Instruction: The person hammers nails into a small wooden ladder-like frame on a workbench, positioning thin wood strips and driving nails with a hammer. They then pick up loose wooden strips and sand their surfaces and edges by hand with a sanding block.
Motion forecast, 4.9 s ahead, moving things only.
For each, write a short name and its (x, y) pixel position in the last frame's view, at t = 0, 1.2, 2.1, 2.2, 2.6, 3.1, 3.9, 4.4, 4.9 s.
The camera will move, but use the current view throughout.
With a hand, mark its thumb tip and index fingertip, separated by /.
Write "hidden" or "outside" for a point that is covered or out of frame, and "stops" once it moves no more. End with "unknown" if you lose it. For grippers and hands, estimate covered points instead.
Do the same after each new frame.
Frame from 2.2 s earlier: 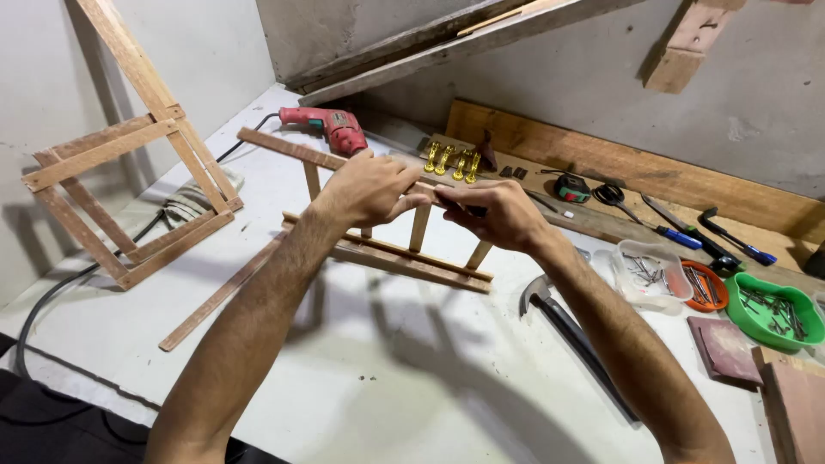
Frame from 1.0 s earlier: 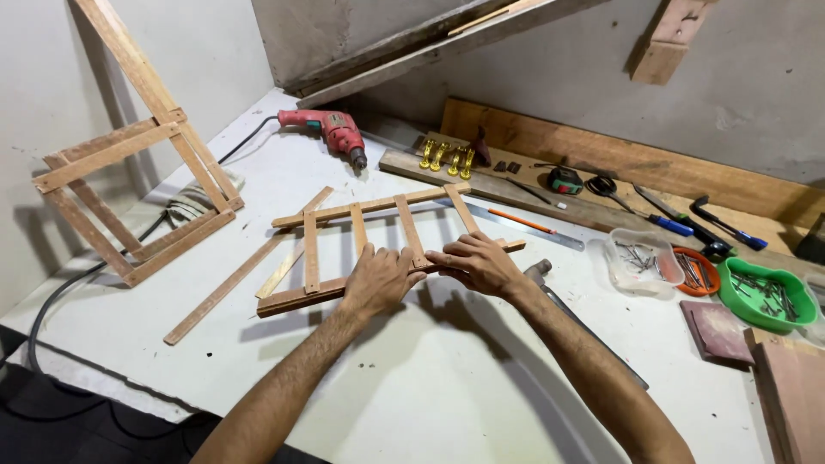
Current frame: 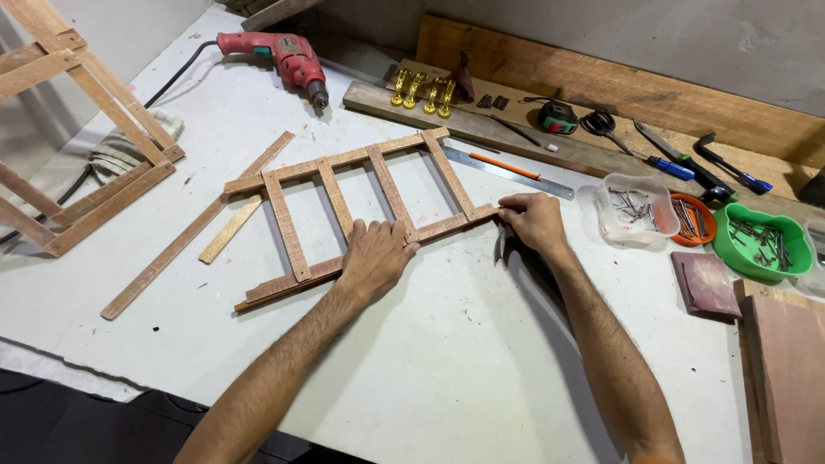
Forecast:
left hand: (417, 246)/(397, 247) (419, 248)/(400, 249) (452, 226)/(454, 219) (457, 229)/(460, 223) (456, 232)/(456, 228) (458, 231)/(468, 218) (641, 211)/(641, 205) (655, 210)/(656, 208) (658, 209)/(660, 205)
right hand: (501, 212)/(501, 202) (496, 218)/(492, 208) (495, 215)/(489, 212) (495, 217)/(489, 209) (494, 212)/(488, 210) (507, 234)/(509, 213) (680, 227)/(677, 220) (678, 220)/(673, 214) (690, 198)/(689, 203)

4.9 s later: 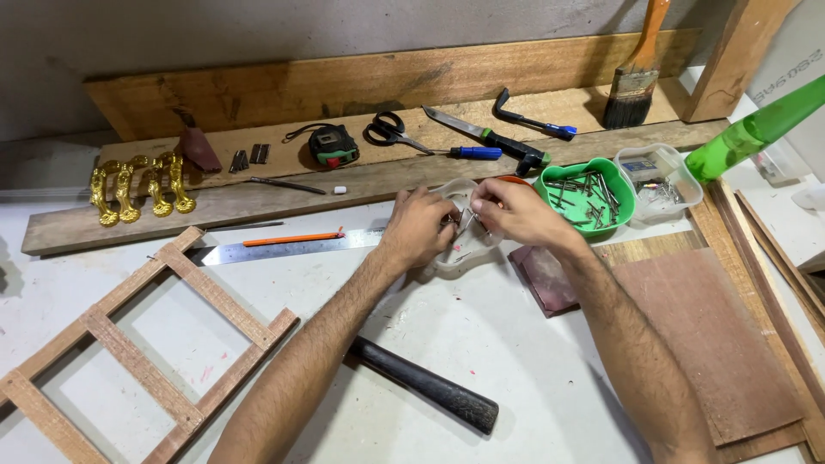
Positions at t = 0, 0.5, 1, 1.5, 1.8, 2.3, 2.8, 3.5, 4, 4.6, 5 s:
black-handled claw hammer: (406, 374) (406, 374) (406, 374) (396, 375) (405, 388) (381, 406) (341, 400) (332, 405) (331, 403) (343, 401) (330, 405)
small metal nail: (472, 214) (466, 210) (399, 248) (268, 345) (270, 337) (268, 338) hidden hidden hidden hidden hidden
left hand: (451, 229)/(453, 221) (461, 216)/(462, 198) (394, 250)/(396, 242) (265, 346)/(266, 337) (275, 345)/(275, 336) (268, 347)/(270, 338) (263, 350)/(265, 344) (259, 350)/(266, 348) (264, 352)/(265, 346) stops
right hand: (474, 206)/(478, 207) (478, 212)/(472, 205) (406, 252)/(409, 243) (347, 386)/(364, 354) (347, 371)/(360, 380) (312, 390)/(326, 393) (263, 408)/(280, 376) (254, 406)/(276, 391) (255, 402)/(275, 373) (273, 397)/(294, 385) (259, 402)/(279, 375)

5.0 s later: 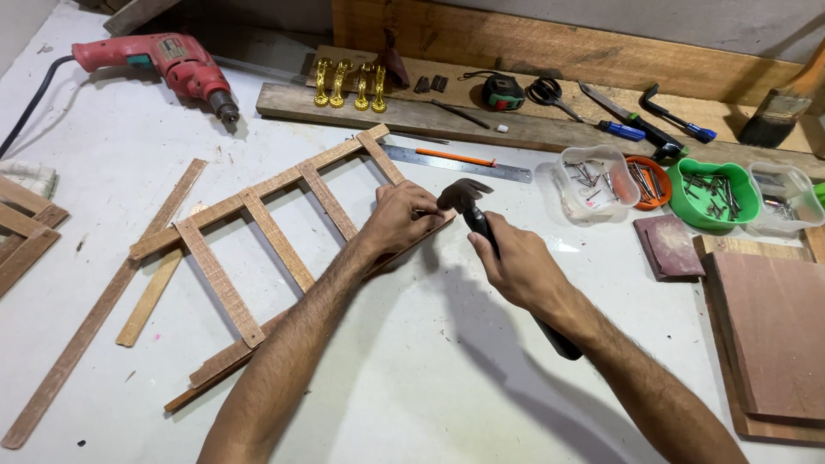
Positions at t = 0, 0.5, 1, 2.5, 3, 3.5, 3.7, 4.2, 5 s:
wooden ladder-like frame: (303, 232) (302, 228) (301, 225) (319, 214) (322, 223) (306, 244) (298, 245) (324, 237) (341, 237)
black-handled claw hammer: (509, 264) (507, 268) (508, 268) (546, 246) (549, 248) stops
left hand: (442, 222)/(442, 217) (440, 220)/(443, 216) (441, 218)/(443, 214) (423, 218)/(426, 187) (367, 280)/(345, 254) (365, 275)/(351, 267) (377, 268)/(357, 258) (391, 248)/(388, 256) (418, 244)/(398, 238)
right hand: (475, 237)/(480, 229) (473, 243)/(477, 242) (468, 244)/(475, 244) (513, 235)/(527, 213) (475, 231)/(480, 204) (422, 215)/(406, 203) (403, 197)/(387, 184) (426, 225)/(418, 208) (418, 280)/(419, 276)

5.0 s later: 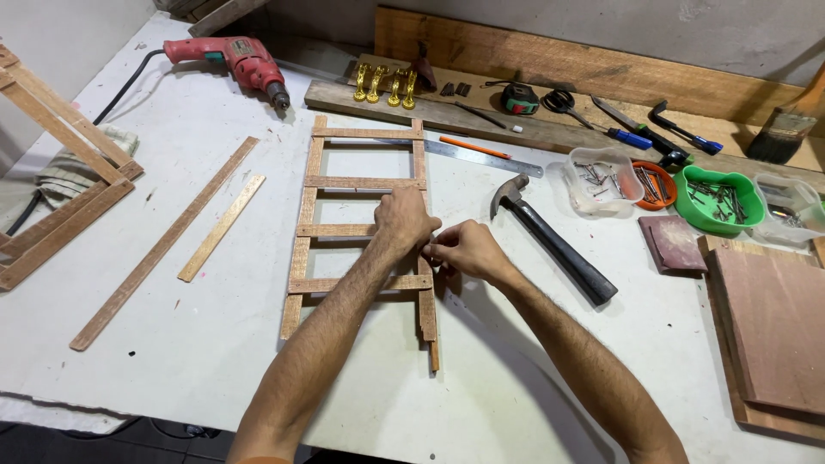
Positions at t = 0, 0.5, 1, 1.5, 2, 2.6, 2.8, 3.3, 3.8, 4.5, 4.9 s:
small metal nail: hidden hidden hidden hidden hidden hidden hidden hidden hidden (708, 224) (737, 289)
left hand: (434, 225)/(416, 218) (437, 230)/(416, 219) (482, 214)/(462, 202) (581, 185)/(577, 181) (594, 162)/(596, 159) (594, 169)/(595, 161) (593, 169)/(594, 162) (597, 171)/(595, 166) (600, 172)/(603, 159) (707, 227)/(710, 219) (728, 292)/(727, 285)
right hand: (431, 252)/(432, 251) (431, 254)/(433, 254) (488, 229)/(488, 230) (639, 189)/(636, 183) (619, 171)/(613, 169) (618, 180)/(620, 173) (605, 181)/(616, 173) (633, 177)/(632, 173) (636, 171)/(635, 165) (715, 230)/(712, 224) (743, 293)/(742, 292)

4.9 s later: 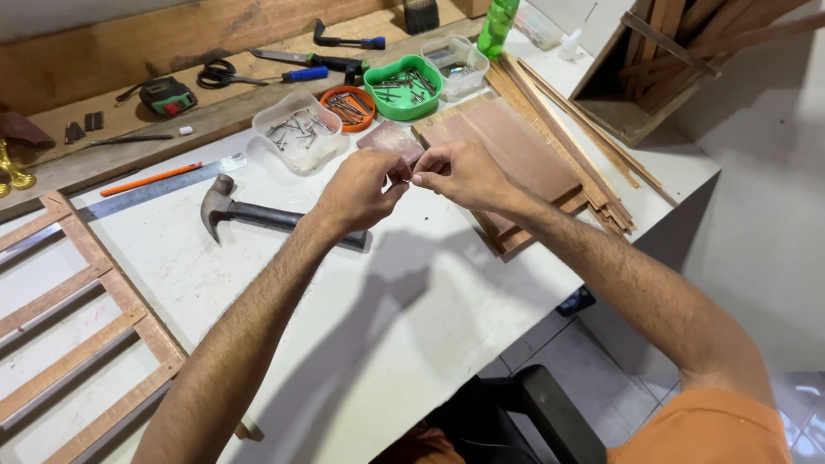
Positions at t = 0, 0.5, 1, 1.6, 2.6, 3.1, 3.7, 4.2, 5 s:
wooden ladder-like frame: (58, 342) (58, 342) (58, 342) (58, 342) (65, 356) (72, 352) (69, 358) (63, 361) (71, 353)
black-handled claw hammer: (281, 220) (281, 220) (281, 220) (282, 230) (221, 352) (214, 349) (207, 340) (206, 339) (238, 346)
small metal nail: (410, 179) (397, 208) (277, 233) (134, 328) (148, 373) (159, 364) (156, 365) (153, 357) hidden
left hand: (404, 187)/(400, 182) (392, 215)/(387, 212) (267, 239)/(270, 234) (132, 335)/(135, 327) (141, 380)/(144, 372) (149, 375)/(153, 366) (151, 372)/(153, 363) (152, 365)/(148, 361) (151, 359)/(156, 354)
right hand: (416, 179)/(419, 177) (401, 209)/(407, 206) (283, 230)/(291, 223) (242, 239)/(252, 216) (167, 355)/(176, 348) (157, 362)/(170, 343) (163, 359)/(161, 341) (160, 361)/(160, 338) (166, 376)/(168, 346)

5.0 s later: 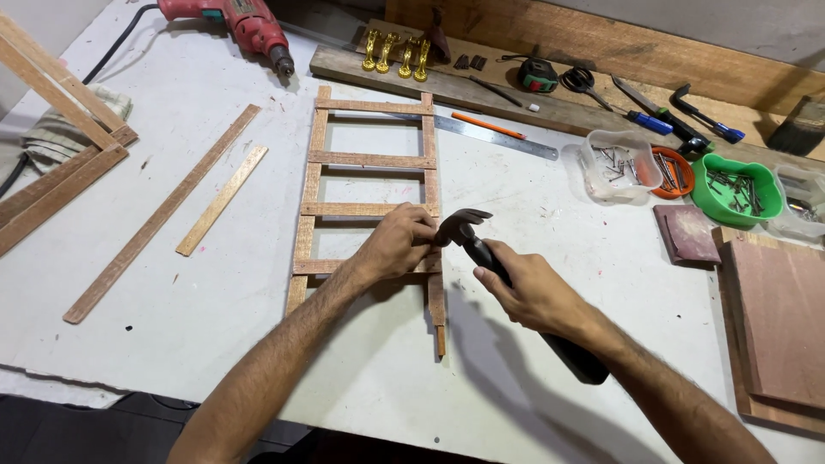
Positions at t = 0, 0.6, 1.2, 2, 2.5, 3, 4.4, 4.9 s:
black-handled claw hammer: (526, 294) (524, 298) (518, 300) (518, 290) (492, 279) (494, 280) (502, 237) (495, 236)
left hand: (437, 245)/(440, 245) (436, 245)/(440, 246) (436, 247)/(441, 242) (433, 252)/(432, 245) (440, 273)/(424, 236) (432, 274)/(420, 243) (435, 184)/(415, 171) (437, 131)/(416, 107)
right hand: (479, 273)/(480, 252) (479, 276)/(481, 260) (477, 279)/(479, 262) (483, 267)/(485, 250) (463, 248)/(463, 245) (463, 253)/(464, 244) (479, 224)/(492, 207) (451, 108)/(444, 86)

